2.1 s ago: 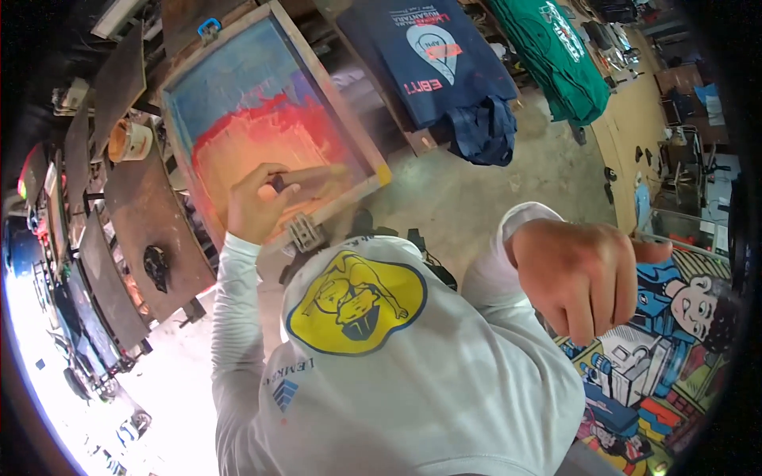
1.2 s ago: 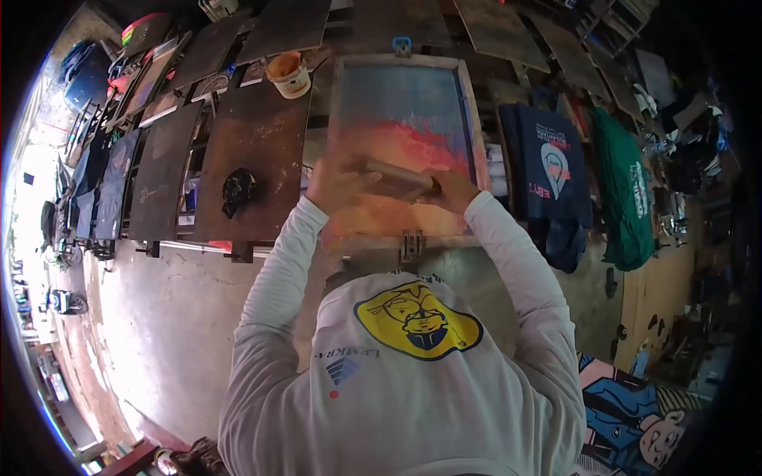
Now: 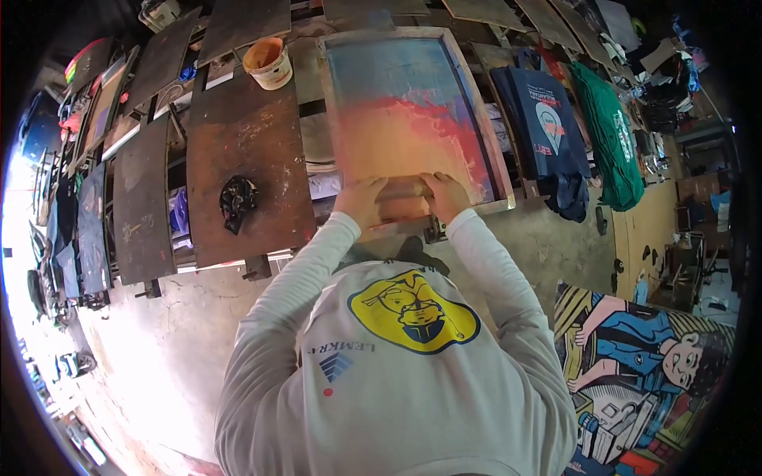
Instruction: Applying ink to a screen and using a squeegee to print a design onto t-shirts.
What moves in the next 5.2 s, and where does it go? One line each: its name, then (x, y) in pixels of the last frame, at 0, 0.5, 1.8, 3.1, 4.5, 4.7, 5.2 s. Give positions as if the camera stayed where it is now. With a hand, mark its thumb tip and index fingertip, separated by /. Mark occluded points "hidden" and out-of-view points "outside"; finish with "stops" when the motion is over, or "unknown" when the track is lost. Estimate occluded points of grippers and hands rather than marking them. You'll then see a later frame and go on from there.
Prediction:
wooden squeegee: (402, 190) (399, 206) (403, 214) (401, 201) (390, 149) (391, 149) (394, 192)
left hand: (381, 208)/(385, 180) (380, 227)/(380, 199) (398, 234)/(384, 207) (397, 224)/(385, 193) (389, 161)/(378, 146) (386, 162)/(372, 149) (384, 200)/(379, 177)
right hand: (429, 197)/(422, 177) (424, 209)/(416, 189) (412, 230)/(420, 194) (413, 218)/(422, 182) (404, 159)/(407, 143) (406, 158)/(407, 148) (408, 194)/(409, 180)

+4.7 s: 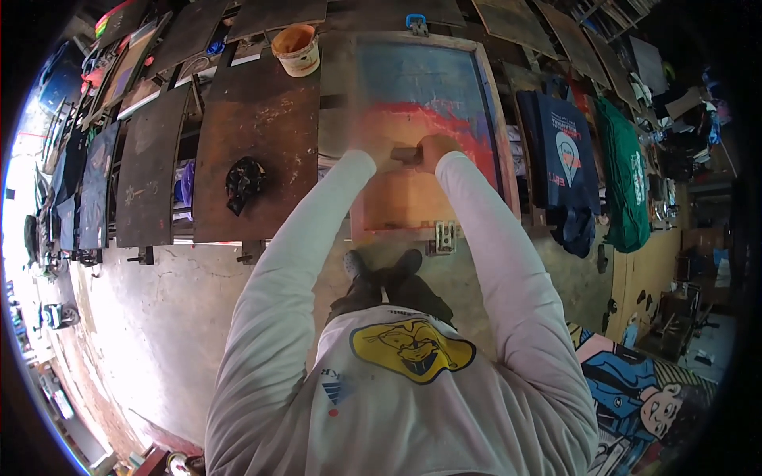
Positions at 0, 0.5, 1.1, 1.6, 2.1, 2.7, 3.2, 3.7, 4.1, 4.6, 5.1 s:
wooden squeegee: (406, 155) (402, 198) (402, 148) (403, 187) (401, 172) (397, 144) (399, 182) (403, 190) (407, 158) (397, 148) (402, 192)
left hand: (399, 167)/(387, 152) (391, 205)/(390, 182) (397, 160)/(390, 144) (394, 199)/(384, 181) (391, 185)/(381, 169) (395, 155)/(384, 135) (394, 194)/(382, 176) (392, 196)/(384, 182) (397, 168)/(389, 153) (389, 161)/(381, 141) (386, 199)/(384, 179)
right hand: (420, 167)/(422, 156) (416, 203)/(419, 189) (410, 157)/(422, 152) (417, 194)/(423, 188) (421, 177)/(422, 174) (412, 152)/(418, 149) (419, 186)/(421, 179) (420, 190)/(424, 185) (419, 167)/(423, 157) (415, 153)/(416, 149) (420, 196)/(422, 184)

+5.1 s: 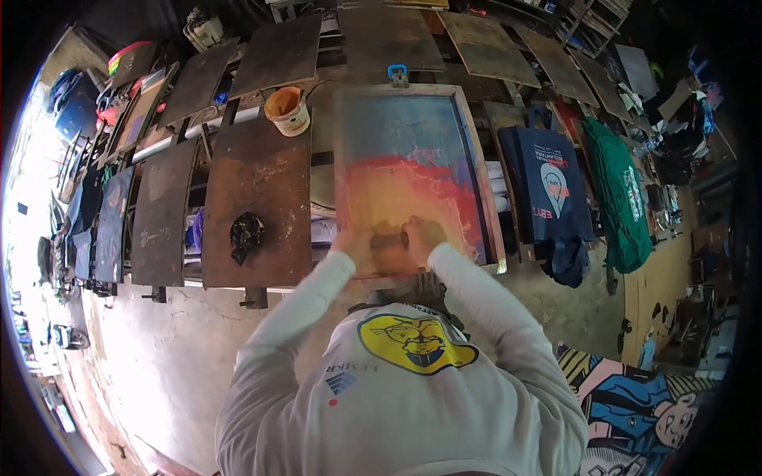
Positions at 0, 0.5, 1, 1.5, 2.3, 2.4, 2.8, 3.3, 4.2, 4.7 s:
wooden squeegee: (388, 242) (384, 196) (389, 226) (385, 201) (390, 243) (390, 245) (388, 220) (387, 236) (387, 207) (390, 266)
left hand: (373, 250)/(371, 231) (379, 207)/(367, 195) (381, 236)/(375, 220) (374, 211)/(367, 196) (377, 256)/(369, 243) (379, 255)/(369, 243) (378, 235)/(375, 213) (372, 246)/(368, 227) (374, 223)/(370, 203) (375, 278)/(374, 256)
right hand: (404, 244)/(406, 233) (403, 200)/(404, 196) (405, 229)/(408, 225) (404, 205)/(403, 201) (407, 251)/(410, 242) (408, 250)/(411, 242) (399, 235)/(405, 219) (402, 243)/(402, 231) (399, 222)/(403, 210) (410, 269)/(403, 256)

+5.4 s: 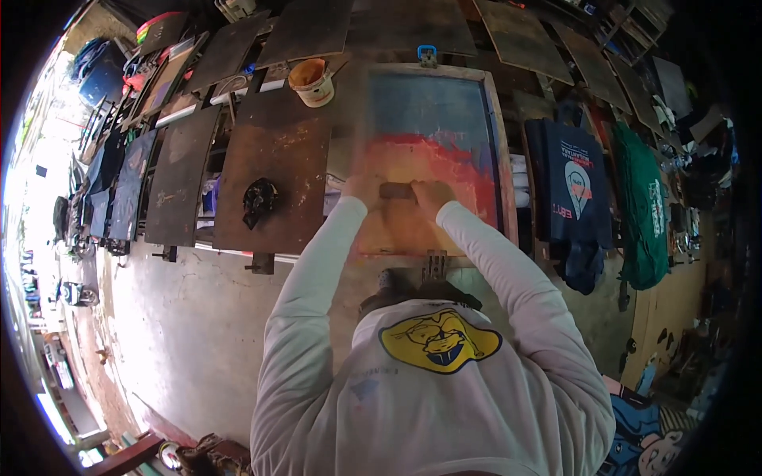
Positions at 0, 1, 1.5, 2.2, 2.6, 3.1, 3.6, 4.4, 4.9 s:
wooden squeegee: (396, 190) (401, 176) (397, 231) (411, 214) (475, 205) (385, 197) (456, 207) (393, 213) (393, 166)
left hand: (383, 199)/(384, 181) (382, 185)/(382, 168) (389, 231)/(389, 216) (404, 207)/(408, 198) (468, 192)/(478, 185) (381, 188)/(392, 184) (447, 190)/(457, 187) (374, 215)/(378, 198) (378, 172)/(377, 153)
right hand: (416, 200)/(414, 191) (419, 183)/(417, 173) (411, 240)/(417, 231) (418, 239)/(427, 232) (467, 225)/(474, 226) (381, 225)/(389, 223) (443, 223)/(450, 227) (413, 220)/(415, 216) (410, 163)/(413, 161)

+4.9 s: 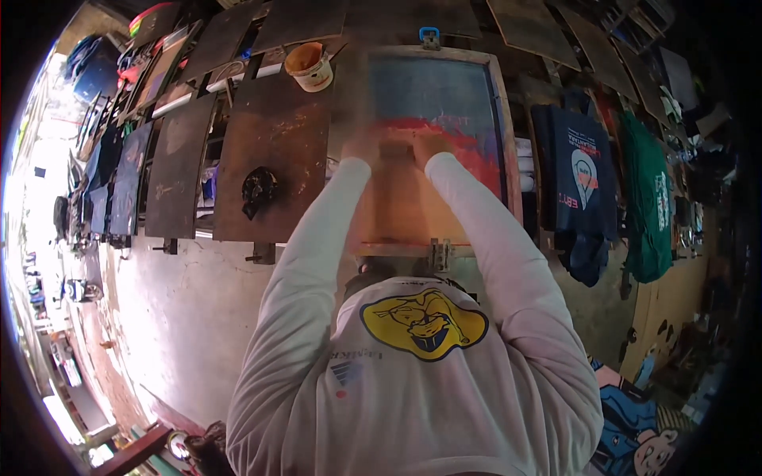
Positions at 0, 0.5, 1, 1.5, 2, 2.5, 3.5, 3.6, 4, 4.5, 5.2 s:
wooden squeegee: (395, 151) (414, 197) (381, 158) (401, 167) (385, 165) (405, 174) (408, 159) (409, 165) (405, 212) (419, 193) (413, 196)
left hand: (380, 158)/(378, 138) (400, 218)/(395, 199) (390, 189)/(377, 176) (411, 200)/(395, 184) (399, 199)/(378, 179) (414, 212)/(397, 189) (392, 176)/(386, 158) (392, 179)/(390, 161) (390, 216)/(392, 196) (399, 198)/(395, 183) (399, 211)/(396, 193)
right hand: (413, 148)/(416, 146) (430, 179)/(426, 173) (385, 132)/(381, 132) (409, 142)/(403, 144) (393, 142)/(386, 143) (417, 148)/(411, 148) (432, 155)/(431, 152) (435, 162)/(435, 159) (434, 218)/(437, 214) (441, 206)/(448, 198) (434, 216)/(445, 202)

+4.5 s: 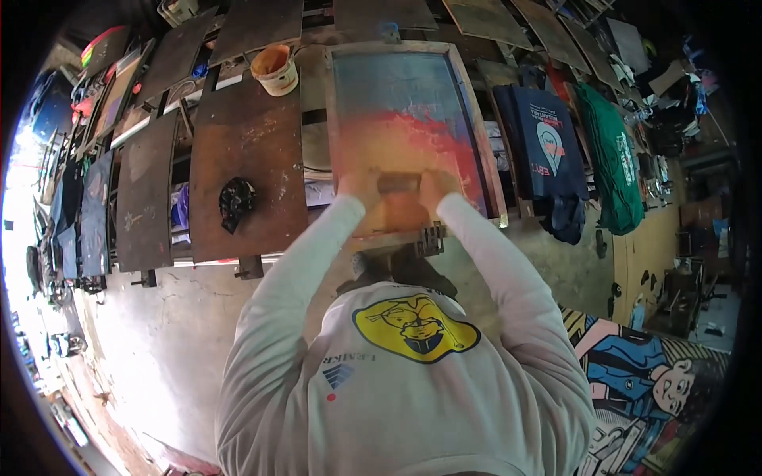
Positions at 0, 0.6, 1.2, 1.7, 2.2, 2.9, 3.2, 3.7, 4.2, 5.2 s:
wooden squeegee: (399, 182) (394, 186) (395, 208) (388, 168) (388, 150) (392, 161) (383, 136) (390, 188) (392, 185) (397, 210)
left hand: (381, 189)/(375, 176) (384, 202)/(377, 186) (376, 217)/(375, 196) (377, 178)/(376, 161) (378, 157)/(374, 136) (380, 169)/(374, 158) (374, 146)/(365, 135) (374, 197)/(369, 180) (377, 194)/(373, 177) (379, 220)/(372, 203)
right hand: (422, 191)/(427, 183) (418, 201)/(425, 187) (419, 211)/(425, 204) (407, 172)/(409, 157) (405, 158)/(410, 141) (414, 169)/(416, 154) (405, 143)/(406, 132) (415, 190)/(414, 178) (414, 183)/(415, 175) (413, 212)/(418, 195)

